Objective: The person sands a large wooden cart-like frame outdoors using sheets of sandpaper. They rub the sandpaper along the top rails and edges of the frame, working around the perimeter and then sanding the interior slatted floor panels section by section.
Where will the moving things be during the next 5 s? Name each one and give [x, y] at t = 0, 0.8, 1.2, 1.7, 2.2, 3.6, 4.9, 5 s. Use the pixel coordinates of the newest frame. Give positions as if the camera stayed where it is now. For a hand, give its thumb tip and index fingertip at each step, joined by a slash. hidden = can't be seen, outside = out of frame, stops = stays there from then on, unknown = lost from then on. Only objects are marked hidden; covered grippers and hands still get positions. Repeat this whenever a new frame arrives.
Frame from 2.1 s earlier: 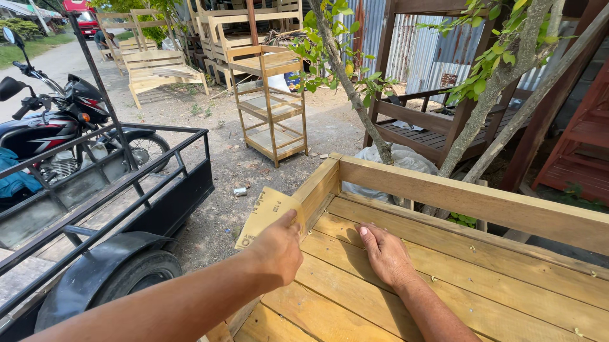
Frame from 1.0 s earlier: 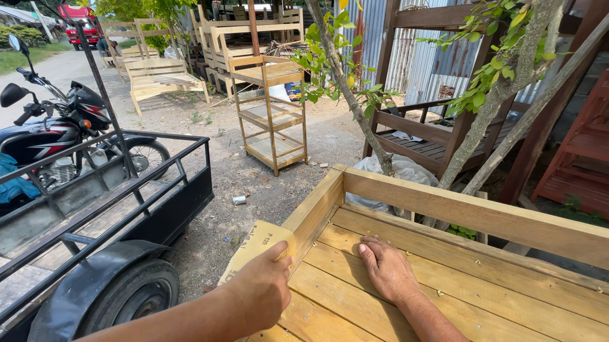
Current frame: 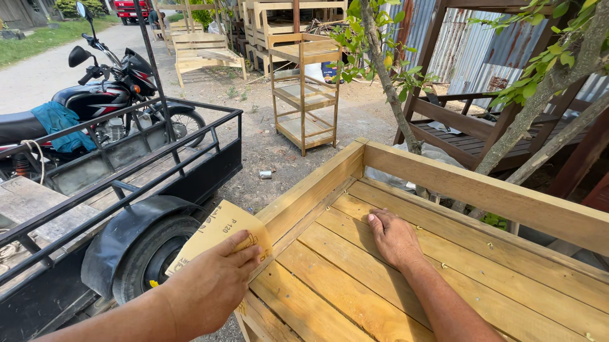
tan sandpaper sheet with dark abrasive side: [222, 243] [271, 229] [275, 239] [282, 243] [273, 251] [274, 237] [297, 248] [294, 243]
left hand: [233, 298]/[238, 277] [285, 284]/[285, 261] [283, 304]/[284, 277] [285, 312]/[284, 286] [281, 324]/[277, 303] [267, 315]/[262, 301] [296, 322]/[293, 299] [294, 321]/[291, 299]
right hand: [371, 216]/[372, 214] [354, 258]/[367, 241] [362, 272]/[377, 252] [368, 283]/[384, 260] [368, 283]/[385, 261] [371, 287]/[387, 264] stops

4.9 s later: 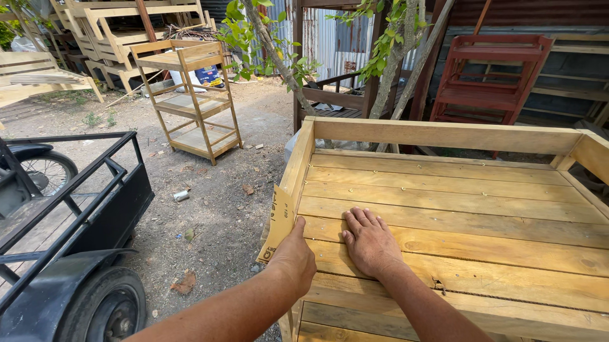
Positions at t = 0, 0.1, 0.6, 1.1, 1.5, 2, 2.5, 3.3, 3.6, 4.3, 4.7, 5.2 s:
tan sandpaper sheet with dark abrasive side: [280, 224] [276, 221] [268, 227] [266, 226] [251, 222] [251, 220] [251, 229] [286, 196] [293, 185] [326, 162] [360, 171] [405, 186]
left hand: [304, 278]/[291, 266] [302, 277]/[290, 266] [293, 283]/[280, 273] [293, 278]/[279, 270] [281, 279]/[270, 271] [282, 273]/[276, 252] [280, 286]/[273, 264] [333, 222]/[329, 201] [321, 188]/[326, 173] [304, 159]/[307, 155] [323, 193]/[306, 180] [332, 196]/[311, 182]
right hand: [345, 230]/[348, 211] [345, 231]/[348, 211] [341, 231]/[345, 211] [338, 226]/[342, 209] [337, 223]/[341, 206] [338, 222]/[342, 204] [338, 223]/[342, 205] [338, 224]/[339, 218] [318, 203]/[310, 195] [349, 166]/[332, 167] [364, 190]/[351, 164] [412, 200]/[398, 185]

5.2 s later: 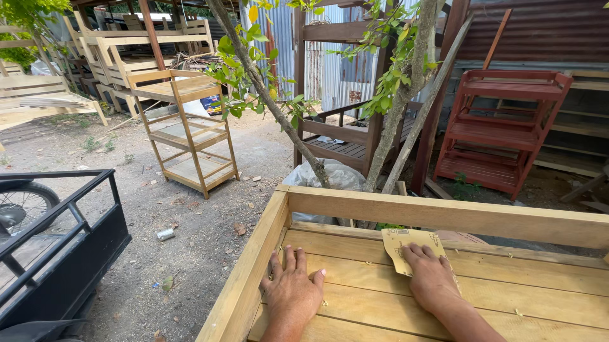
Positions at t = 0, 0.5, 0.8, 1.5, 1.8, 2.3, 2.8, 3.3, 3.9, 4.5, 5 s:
tan sandpaper sheet with dark abrasive side: [415, 253] [370, 237] [342, 234] [340, 236] [369, 237] [351, 237] [425, 247] [527, 261] [470, 253] [411, 246] [462, 252]
left hand: [322, 271]/[298, 249] [329, 271]/[302, 249] [330, 275]/[303, 250] [329, 276]/[302, 252] [331, 276]/[303, 253] [327, 276]/[301, 252] [344, 270]/[318, 246] [373, 274]/[350, 246] [381, 271]/[361, 243] [382, 273]/[363, 246] [386, 274]/[366, 247]
right hand: [425, 273]/[406, 250] [370, 244]/[356, 232] [340, 240]/[328, 231] [342, 246]/[329, 233] [369, 245]/[352, 231] [354, 249]/[339, 237] [423, 255]/[404, 242] [511, 264]/[492, 248] [469, 261]/[445, 243] [411, 253]/[388, 240] [454, 252]/[434, 240]

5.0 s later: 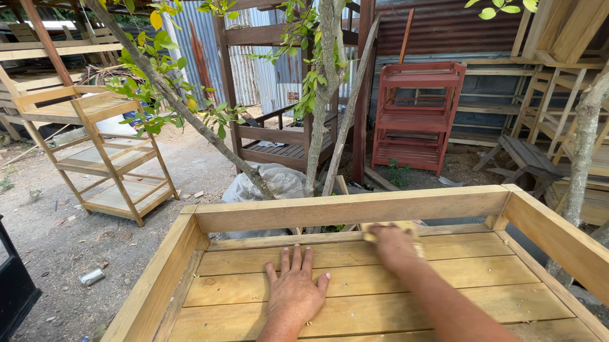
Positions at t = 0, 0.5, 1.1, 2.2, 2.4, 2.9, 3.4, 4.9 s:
tan sandpaper sheet with dark abrasive side: [392, 237] [470, 233] [473, 232] [439, 243] [499, 249] [491, 243] [418, 245] [340, 243]
left hand: [324, 273]/[304, 249] [323, 272]/[302, 248] [319, 272]/[300, 251] [320, 270]/[299, 250] [321, 269]/[298, 248] [325, 269]/[299, 247] [316, 269]/[299, 245] [293, 269]/[269, 250]
right hand: [385, 237]/[368, 229] [464, 238]/[442, 223] [470, 242]/[444, 223] [446, 258]/[420, 243] [485, 255]/[470, 244] [482, 246]/[463, 233] [421, 260]/[393, 242] [350, 260]/[331, 250]

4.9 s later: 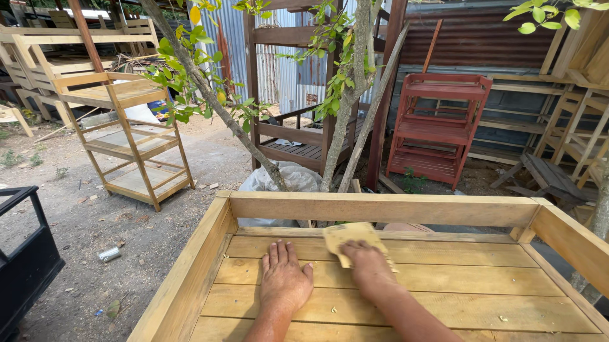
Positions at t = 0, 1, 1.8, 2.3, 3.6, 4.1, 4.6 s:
tan sandpaper sheet with dark abrasive side: [355, 243] [421, 236] [361, 233] [292, 234] [410, 234] [488, 237] [397, 235]
left hand: [309, 264]/[286, 243] [287, 265]/[259, 247] [292, 268]/[263, 249] [290, 274]/[264, 248] [271, 265]/[252, 247] [266, 266]/[248, 247] [272, 267]/[252, 247]
right hand: [364, 262]/[345, 250] [426, 245]/[410, 235] [363, 244]/[345, 238] [278, 245]/[274, 245] [412, 244]/[397, 241] [493, 249]/[475, 239] [399, 245]/[386, 241]

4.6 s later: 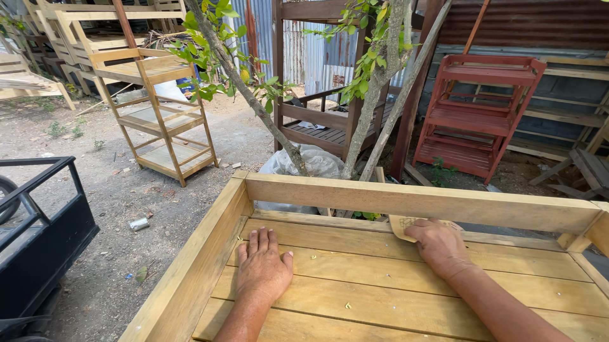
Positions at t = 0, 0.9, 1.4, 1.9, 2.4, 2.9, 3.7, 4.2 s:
tan sandpaper sheet with dark abrasive side: [421, 229] [413, 230] [424, 232] [411, 229] [470, 236] [466, 237] [480, 238] [476, 237]
right hand: [421, 240]/[408, 235] [416, 242]/[400, 235] [416, 241]/[402, 235] [414, 241]/[397, 236] [461, 243]/[450, 243] [452, 245]/[438, 240] [481, 248]/[458, 242] [469, 244]/[455, 242]

